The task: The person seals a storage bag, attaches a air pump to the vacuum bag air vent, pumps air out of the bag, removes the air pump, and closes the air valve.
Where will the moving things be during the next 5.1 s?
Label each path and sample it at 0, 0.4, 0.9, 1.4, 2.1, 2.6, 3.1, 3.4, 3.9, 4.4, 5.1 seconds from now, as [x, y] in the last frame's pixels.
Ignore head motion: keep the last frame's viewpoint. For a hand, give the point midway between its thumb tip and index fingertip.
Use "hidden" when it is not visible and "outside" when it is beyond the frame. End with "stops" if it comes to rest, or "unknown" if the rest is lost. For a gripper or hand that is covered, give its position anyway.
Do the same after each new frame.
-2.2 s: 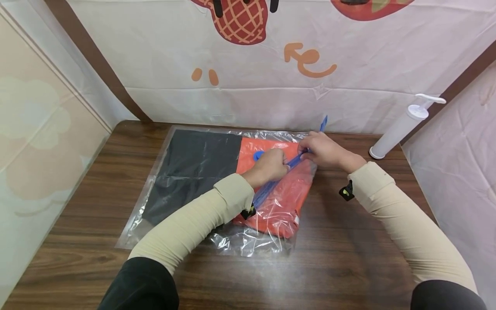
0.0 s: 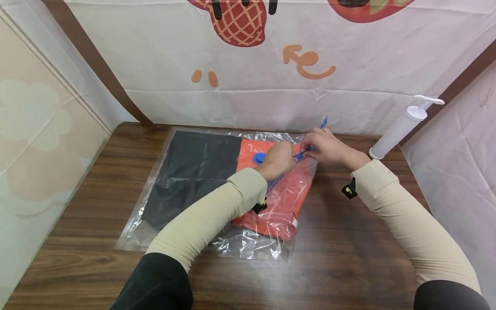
left hand: [282, 161] [281, 160] [282, 160] [280, 161] [286, 157] [290, 152] [289, 153] [290, 154] [289, 153] stops
right hand: [295, 155] [294, 155] [302, 150] [302, 149] [302, 146] [304, 144] [305, 143] [309, 141] [308, 140] [313, 138] [315, 136]

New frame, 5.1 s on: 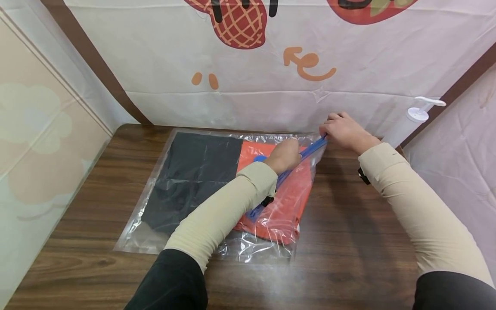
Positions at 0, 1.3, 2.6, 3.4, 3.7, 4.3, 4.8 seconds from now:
left hand: [286, 157] [286, 157] [286, 160] [285, 160] [286, 160] [285, 161] [301, 162]
right hand: [315, 138] [321, 132] [325, 134] [318, 138] [316, 138] [312, 149] [308, 145]

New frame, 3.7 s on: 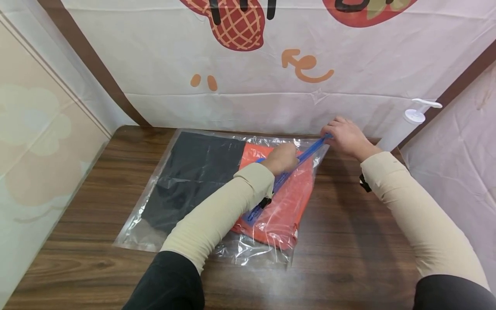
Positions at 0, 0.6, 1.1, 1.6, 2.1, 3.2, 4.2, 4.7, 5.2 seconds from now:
clear vacuum storage bag with folded clothes: [226, 194] [227, 194] [229, 194] [231, 195] [242, 196] [248, 197] [251, 194] [249, 192] [247, 191]
left hand: [284, 161] [283, 162] [299, 163] [297, 165] [231, 162] unknown
right hand: [314, 139] [310, 150] [306, 146] [311, 151] [323, 155] [330, 163] [313, 199] unknown

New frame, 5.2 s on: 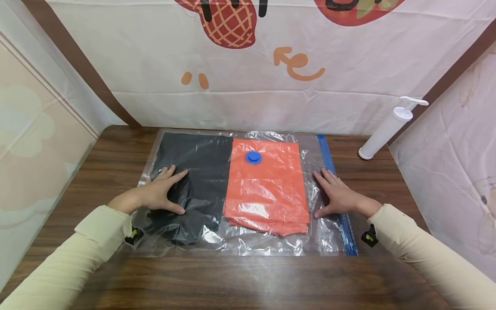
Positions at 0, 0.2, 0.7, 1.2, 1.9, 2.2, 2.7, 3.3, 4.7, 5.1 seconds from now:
left hand: [177, 190] [178, 189] [188, 165] [224, 147] unknown
right hand: [304, 194] [305, 192] [296, 169] [270, 154] [247, 150] [244, 152] [241, 157] stops

